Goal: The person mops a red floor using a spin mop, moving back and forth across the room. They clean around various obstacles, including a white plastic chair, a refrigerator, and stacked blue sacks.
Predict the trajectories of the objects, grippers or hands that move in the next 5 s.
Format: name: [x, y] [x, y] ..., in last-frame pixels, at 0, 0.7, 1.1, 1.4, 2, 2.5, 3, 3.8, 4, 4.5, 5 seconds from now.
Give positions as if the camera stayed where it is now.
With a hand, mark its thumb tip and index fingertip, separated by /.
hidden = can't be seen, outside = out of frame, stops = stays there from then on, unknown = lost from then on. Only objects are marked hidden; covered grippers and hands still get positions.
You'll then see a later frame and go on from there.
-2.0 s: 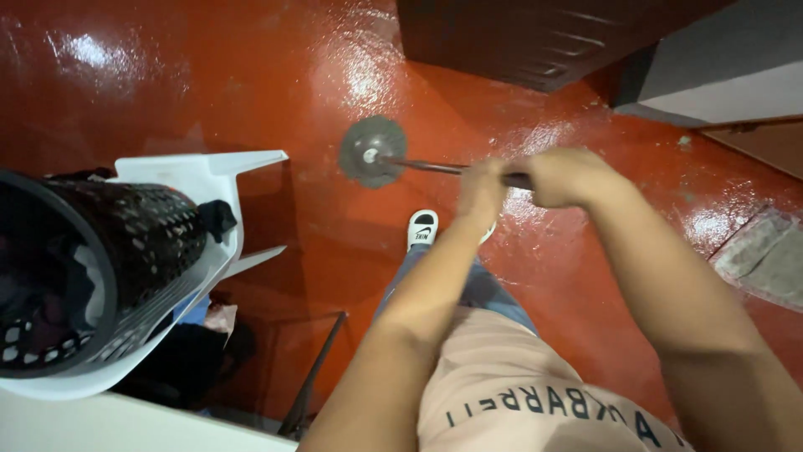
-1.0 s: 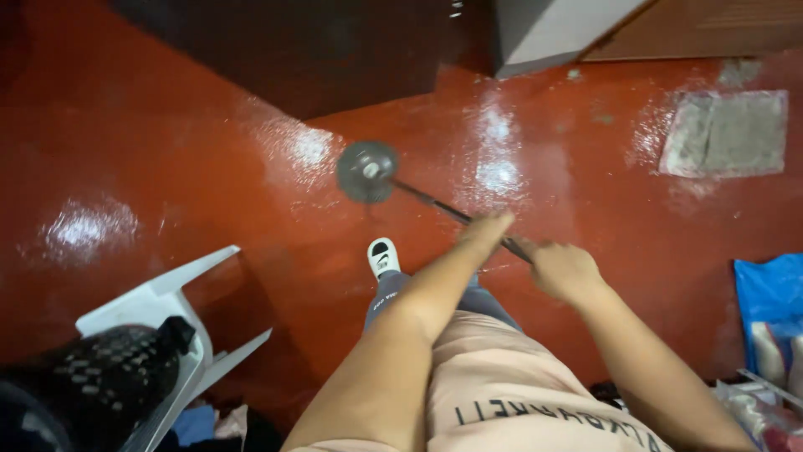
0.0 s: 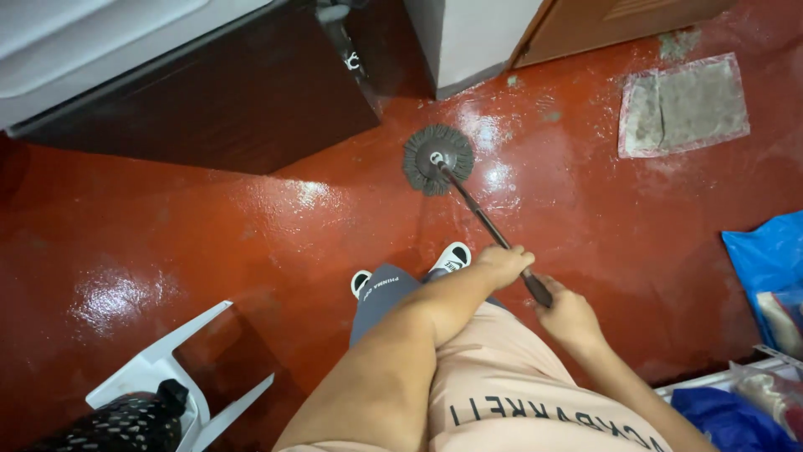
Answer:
spin mop with round gray head: [439, 161] [399, 66] [382, 13] outside [416, 79] [448, 163] [418, 116] outside outside [417, 108] [419, 131]
left hand: [521, 269]/[525, 264] [441, 206]/[452, 181] [413, 181]/[412, 143] [397, 190]/[399, 153] [482, 236]/[491, 214] [540, 299]/[571, 285] [512, 259]/[520, 236] [414, 123]/[407, 118] [433, 153]/[422, 138] [531, 277]/[547, 241] [535, 251]/[530, 252]
right hand: [532, 303]/[535, 274] [445, 209]/[451, 190] [418, 147]/[428, 136] [424, 88]/[427, 77] [522, 243]/[524, 221] [578, 323]/[576, 309] [515, 270]/[519, 254] [429, 87]/[435, 75] [445, 108]/[450, 97] [530, 257]/[523, 251] [524, 277]/[522, 265]

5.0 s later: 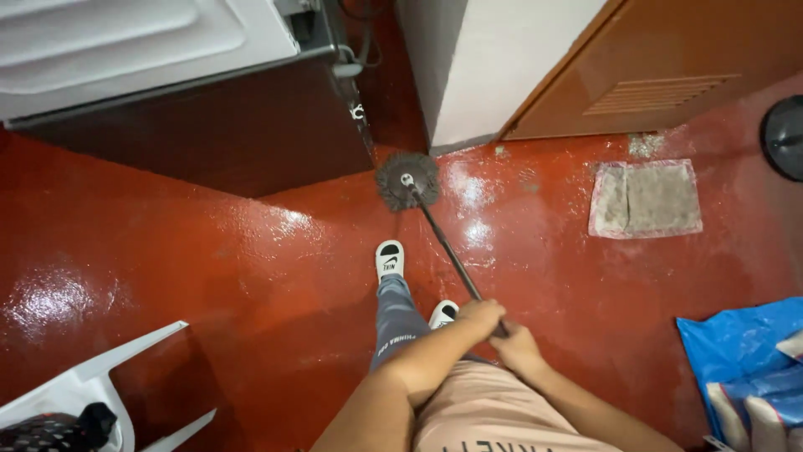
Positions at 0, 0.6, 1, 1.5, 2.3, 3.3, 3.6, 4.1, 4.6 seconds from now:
spin mop with round gray head: [408, 182] [376, 77] [376, 43] [388, 72] [411, 189] [381, 25] [393, 71] [432, 216] [397, 229]
left hand: [503, 311]/[498, 312] [410, 169]/[415, 165] [399, 173]/[407, 142] [440, 243]/[451, 209] [487, 342]/[492, 341] [398, 204]/[402, 180] [427, 247]/[434, 227] [538, 372]/[543, 373] [524, 292]/[529, 290]
right hand: [490, 336]/[489, 323] [401, 187]/[409, 179] [409, 147]/[417, 138] [454, 215]/[451, 226] [482, 346]/[481, 351] [417, 139]/[417, 140] [461, 214]/[464, 210] [567, 403]/[560, 371] [573, 317]/[555, 300]

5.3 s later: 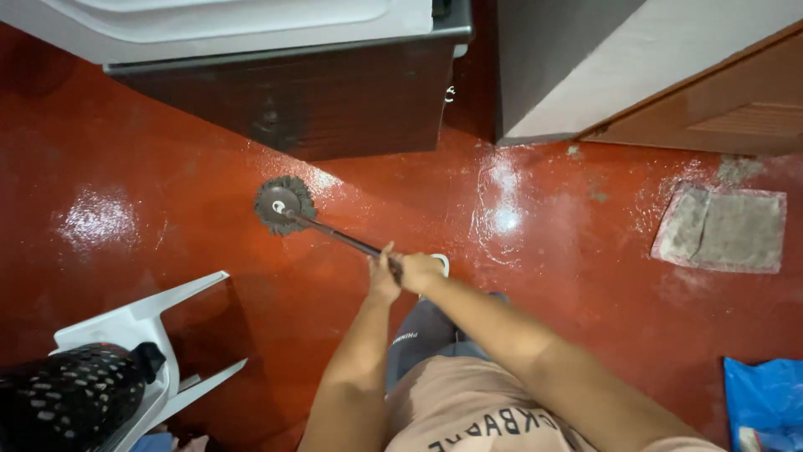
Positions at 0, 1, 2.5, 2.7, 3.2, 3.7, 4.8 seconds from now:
spin mop with round gray head: [284, 207] [601, 211] [443, 244] [441, 242] [548, 274] outside outside
left hand: [401, 262]/[390, 245] [780, 363]/[753, 347] [520, 317]/[524, 311] [499, 333]/[503, 328] [630, 311]/[624, 302] outside outside
right hand: [400, 276]/[399, 272] [794, 375]/[776, 342] [577, 363]/[568, 352] [553, 383]/[542, 351] [697, 349]/[685, 330] outside outside

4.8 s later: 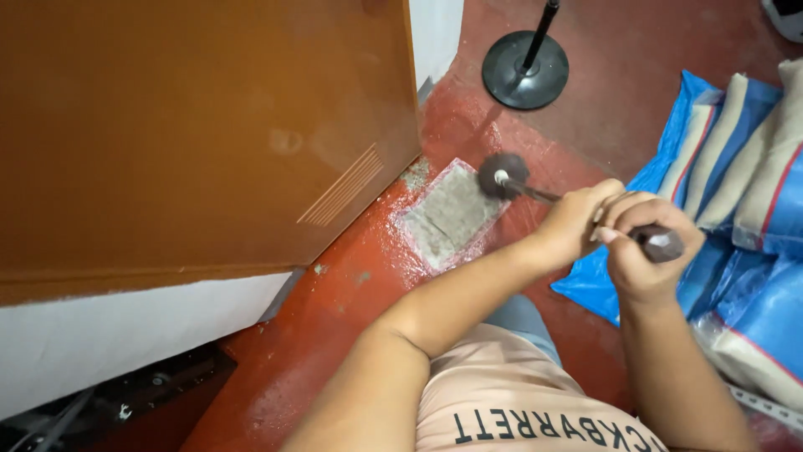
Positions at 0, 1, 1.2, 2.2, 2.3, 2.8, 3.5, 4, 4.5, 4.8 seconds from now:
spin mop with round gray head: [503, 177] [491, 95] [498, 91] [491, 85] [491, 86] [482, 94] [459, 87] [469, 76] [473, 74] [464, 72]
left hand: [620, 223]/[608, 215] [640, 139]/[651, 134] [634, 112]/[637, 96] [626, 65]/[632, 50] [627, 65]/[636, 53] [660, 101]/[664, 102] [596, 124]/[603, 120] [599, 155]/[596, 146] [604, 129]/[599, 122] [592, 130]/[593, 120]
right hand: [603, 227]/[616, 238] [690, 129]/[682, 114] [663, 83]/[673, 67] [643, 40]/[654, 23] [650, 42]/[656, 24] [714, 84]/[678, 80] [628, 105]/[618, 97] [617, 130]/[608, 120] [622, 101]/[615, 93] [609, 98]/[606, 89]

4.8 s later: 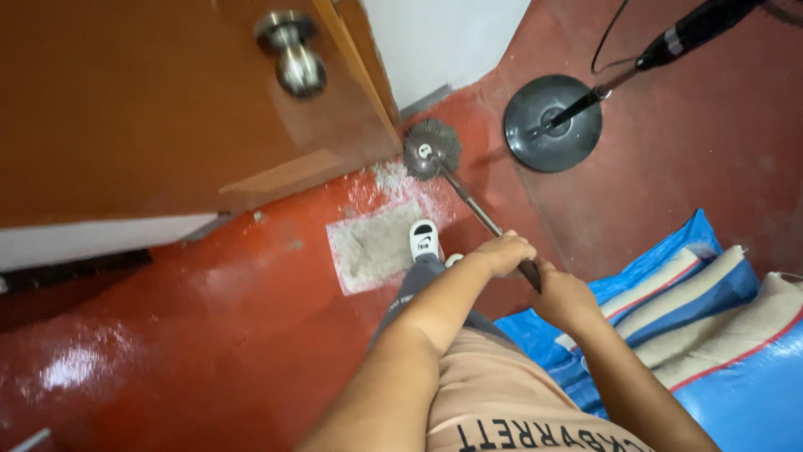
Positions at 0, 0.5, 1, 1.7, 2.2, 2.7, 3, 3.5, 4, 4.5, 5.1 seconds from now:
spin mop with round gray head: [430, 151] [422, 136] [447, 144] [527, 191] [495, 204] [463, 183] [471, 187] [520, 209] [563, 238] [546, 333] [564, 302]
left hand: [521, 275]/[527, 266] [542, 219]/[545, 203] [595, 231]/[589, 230] [771, 213]/[759, 203] [704, 285]/[682, 283] [581, 268]/[588, 269] [609, 258]/[612, 254] [734, 221]/[732, 209] [777, 182]/[770, 179] [649, 263]/[640, 254] [738, 186]/[724, 187]
right hand: [526, 284]/[539, 263] [531, 203]/[541, 189] [615, 257]/[601, 231] outside/[792, 201] [735, 337]/[707, 304] [599, 311]/[588, 283] [642, 301]/[621, 275] outside/[760, 220] outside [736, 290]/[696, 292] outside

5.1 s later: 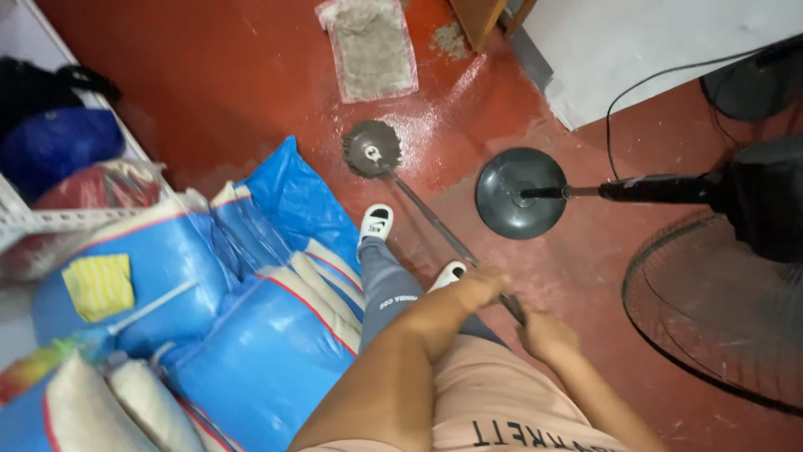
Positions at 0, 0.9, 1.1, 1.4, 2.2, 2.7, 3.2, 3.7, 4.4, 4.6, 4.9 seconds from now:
spin mop with round gray head: [373, 149] [343, 153] [342, 155] [364, 200] [332, 180] [262, 142] [127, 48] [93, 91] [196, 156] [192, 155] [145, 141]
left hand: [509, 286]/[505, 282] [425, 254]/[430, 249] [435, 267]/[439, 258] [510, 306]/[511, 303] [430, 272]/[431, 269] [374, 236]/[375, 225] [258, 137]/[264, 133] [265, 137]/[270, 130] [343, 176]/[357, 168] [345, 173]/[354, 168] [311, 164]/[313, 149]
right hand: [509, 326]/[518, 317] [431, 290]/[435, 265] [442, 301]/[442, 274] [529, 351]/[522, 327] [442, 303]/[435, 278] [383, 265]/[373, 239] [249, 152]/[245, 131] [253, 132]/[241, 124] [347, 195]/[340, 177] [340, 194]/[330, 173] [292, 167]/[287, 151]

